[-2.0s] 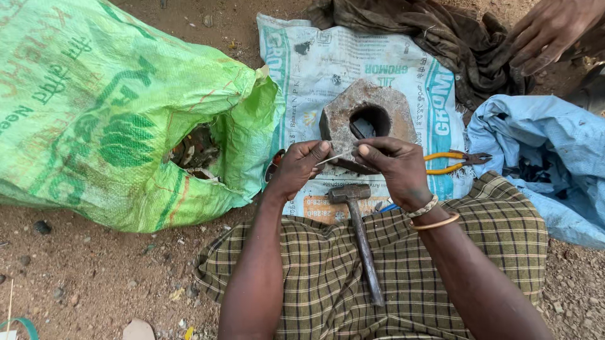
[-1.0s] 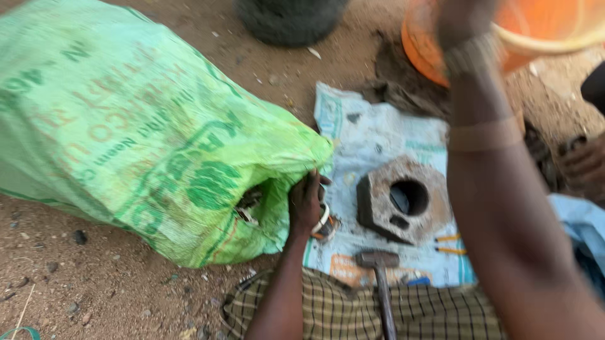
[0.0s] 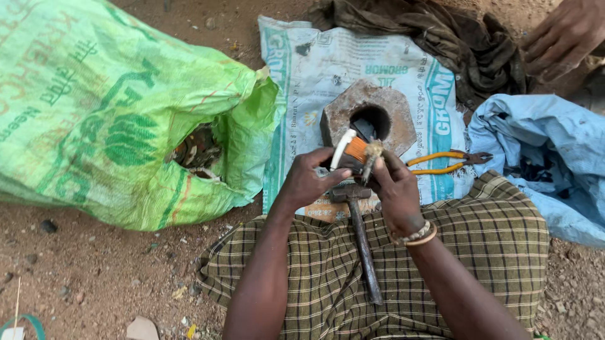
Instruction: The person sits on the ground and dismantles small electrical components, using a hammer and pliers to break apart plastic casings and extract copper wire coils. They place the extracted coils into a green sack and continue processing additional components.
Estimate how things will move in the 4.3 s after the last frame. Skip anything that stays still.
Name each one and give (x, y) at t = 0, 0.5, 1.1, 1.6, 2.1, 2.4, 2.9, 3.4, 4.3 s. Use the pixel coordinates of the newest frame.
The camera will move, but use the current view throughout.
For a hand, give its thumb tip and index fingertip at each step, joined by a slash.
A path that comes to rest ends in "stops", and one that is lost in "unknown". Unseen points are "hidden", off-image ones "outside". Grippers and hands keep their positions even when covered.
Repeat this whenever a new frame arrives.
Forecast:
yellow-handled pliers: (456, 161) (456, 161) (456, 161) (456, 161) (465, 169) (441, 184) (397, 190) (388, 175) (398, 195)
white-rimmed plastic coil yoke: (354, 154) (339, 150) (334, 152) (281, 128) (324, 148) (316, 140) (321, 143) (340, 151) (298, 135)
small yellowish circuit board: (374, 151) (357, 157) hidden hidden hidden hidden hidden hidden (386, 146)
left hand: (348, 174)/(343, 152) (356, 179)/(331, 119) (359, 185)/(337, 122) (305, 137)/(276, 103) (340, 169)/(318, 126) (338, 165)/(305, 111) (348, 182)/(320, 116) (357, 183)/(352, 132) (317, 140)/(290, 125)
right hand: (377, 167)/(375, 154) (366, 171)/(375, 141) (350, 165)/(350, 143) (385, 161)/(389, 147) (429, 168)/(460, 162) (427, 191)/(426, 174) (393, 200)/(384, 186) (387, 185)/(388, 174) (390, 207)/(391, 205)

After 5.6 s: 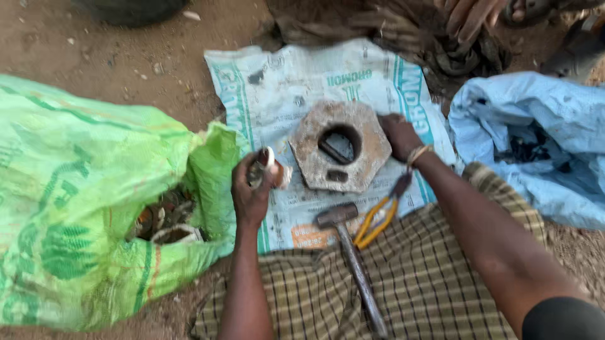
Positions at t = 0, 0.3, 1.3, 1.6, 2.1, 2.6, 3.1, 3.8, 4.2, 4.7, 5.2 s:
metal hammer: (355, 267) (355, 267) (358, 265) (374, 257) (381, 207) (369, 235) (359, 275) (338, 282) (339, 277) (353, 242) (330, 223)
white-rimmed plastic coil yoke: (270, 170) (272, 170) (280, 178) (289, 175) (290, 180) (290, 189) (275, 183) (294, 180) (298, 171) (294, 172) (291, 167)
small yellowish circuit board: hidden (395, 118) (346, 95) stops
left hand: (273, 169)/(257, 154) (270, 167)/(260, 150) (294, 207)/(260, 158) (296, 204)/(265, 154) (298, 208)/(268, 157) (295, 210)/(266, 160) (291, 213)/(259, 160) (311, 209)/(269, 160) (301, 190)/(274, 150) (305, 197)/(279, 160) (305, 199)/(281, 159)
right hand: (382, 137)/(375, 117) (390, 128)/(398, 106) (341, 249)/(339, 242) (364, 256)/(367, 229) (366, 193)/(376, 163) (350, 211)/(366, 180) (346, 260)/(347, 248) (325, 218)/(332, 185) (322, 268)/(326, 263) (344, 235)/(356, 198) (327, 222)/(330, 179)

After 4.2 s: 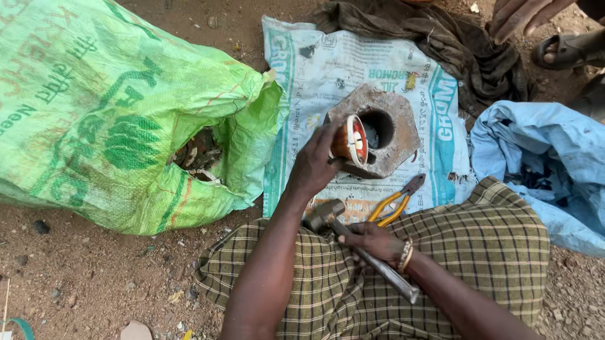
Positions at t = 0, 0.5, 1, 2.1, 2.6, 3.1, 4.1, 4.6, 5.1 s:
metal hammer: (361, 248) (420, 192) (390, 181) (368, 247) stops
white-rimmed plastic coil yoke: (350, 141) (345, 141) (345, 135) (349, 170) (297, 142) (307, 132) (329, 206) (350, 182) (356, 183)
red copper wire winding: hidden hidden hidden hidden (377, 163) (359, 183) (325, 219) (344, 166) (282, 136)
ferrite half with orange copper coil: hidden hidden hidden hidden (392, 157) (364, 151) (322, 142) (297, 142) (297, 142)
ferrite half with orange copper coil: hidden hidden hidden hidden (341, 162) hidden hidden (329, 217) (329, 217)
left hand: (344, 160)/(336, 114) (348, 167)/(334, 127) (349, 168)/(338, 125) (345, 163)/(342, 145) (279, 123)/(289, 123) (298, 131)/(299, 121) (308, 146)/(301, 140) (343, 172)/(345, 159) (270, 133)/(278, 128)
right hand: (342, 240)/(342, 240) (396, 197)/(414, 166) (377, 186)/(385, 149) (367, 167)/(366, 152) (405, 163)/(405, 154) (357, 171)/(361, 145) (347, 216)/(330, 201) (363, 183)/(361, 170) (371, 178)/(367, 176)

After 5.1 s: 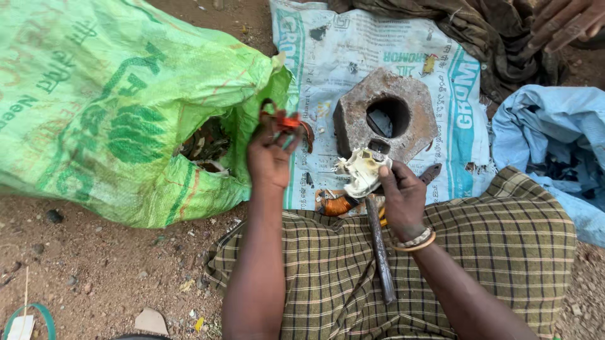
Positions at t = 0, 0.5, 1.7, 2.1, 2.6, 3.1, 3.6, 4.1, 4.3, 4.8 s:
red copper wire winding: (286, 123) (304, 142) (367, 141) (384, 166) (486, 4) (413, 64) (413, 64) (413, 64) (413, 64) hidden
ferrite half with orange copper coil: (307, 136) (307, 136) (307, 136) (307, 136) (345, 143) (376, 149) (381, 155) (393, 183) (399, 186) (399, 188)
left hand: (274, 119)/(282, 114) (295, 140)/(289, 142) (340, 156)/(337, 137) (324, 140)/(328, 135) (310, 146)/(303, 128) (356, 151)/(351, 153) (359, 168)/(364, 150) (368, 165)/(364, 151) (371, 167)/(369, 161) (374, 166)/(372, 161)
right hand: (380, 166)/(375, 164) (453, 141)/(448, 131) (377, 150)/(375, 134) (371, 173)/(377, 152) (495, 61)/(540, 12) (363, 174)/(373, 151) (387, 159)/(384, 152) (374, 169)/(370, 161) (377, 170)/(370, 169) (377, 171)/(375, 168)

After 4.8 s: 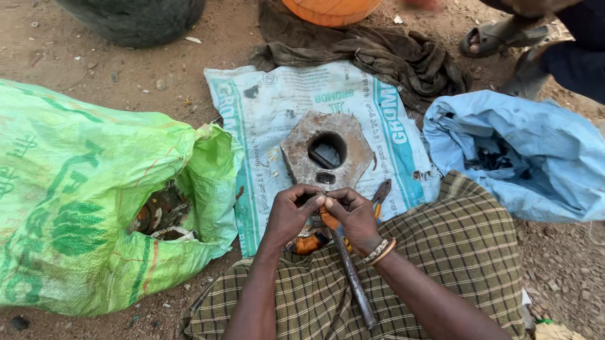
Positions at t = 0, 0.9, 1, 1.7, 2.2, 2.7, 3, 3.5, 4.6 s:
ferrite half with orange copper coil: (328, 217) (317, 189) (315, 188) (308, 197) (313, 207) (311, 205) (318, 199) (314, 204) (344, 203)
left hand: (321, 196)/(320, 192) (314, 199)/(320, 177) (309, 199)/(314, 175) (312, 198)/(302, 196) (318, 202)/(316, 190) (321, 208)/(320, 197) (318, 204)/(318, 196) (312, 194)/(314, 195) (334, 205)/(334, 188)
right hand: (327, 200)/(326, 197) (340, 186)/(332, 182) (333, 196)/(330, 186) (331, 201)/(329, 192) (331, 200)/(331, 190) (330, 205)/(327, 200) (328, 203)/(326, 184) (329, 210)/(330, 205) (351, 207)/(352, 200)

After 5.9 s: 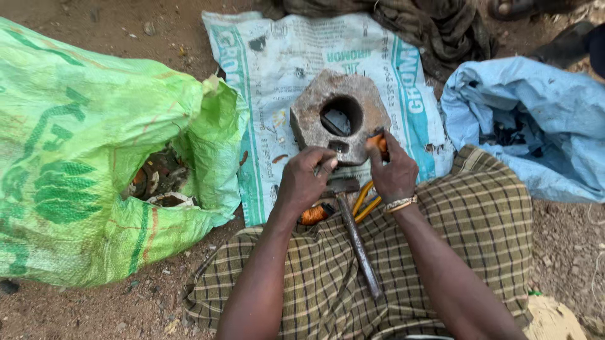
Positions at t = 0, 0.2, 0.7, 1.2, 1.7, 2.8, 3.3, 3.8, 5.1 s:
ferrite half with orange copper coil: (377, 144) (377, 142) (382, 146) (384, 148) hidden (378, 156) (379, 171) (382, 190) hidden
right hand: (372, 141)/(387, 127) (368, 149)/(387, 143) (370, 143)/(386, 146) (369, 137)/(382, 148) (372, 154)/(369, 170) (377, 137)/(375, 146) (373, 140)/(371, 156) (392, 179)/(366, 179) (363, 152)/(362, 163)

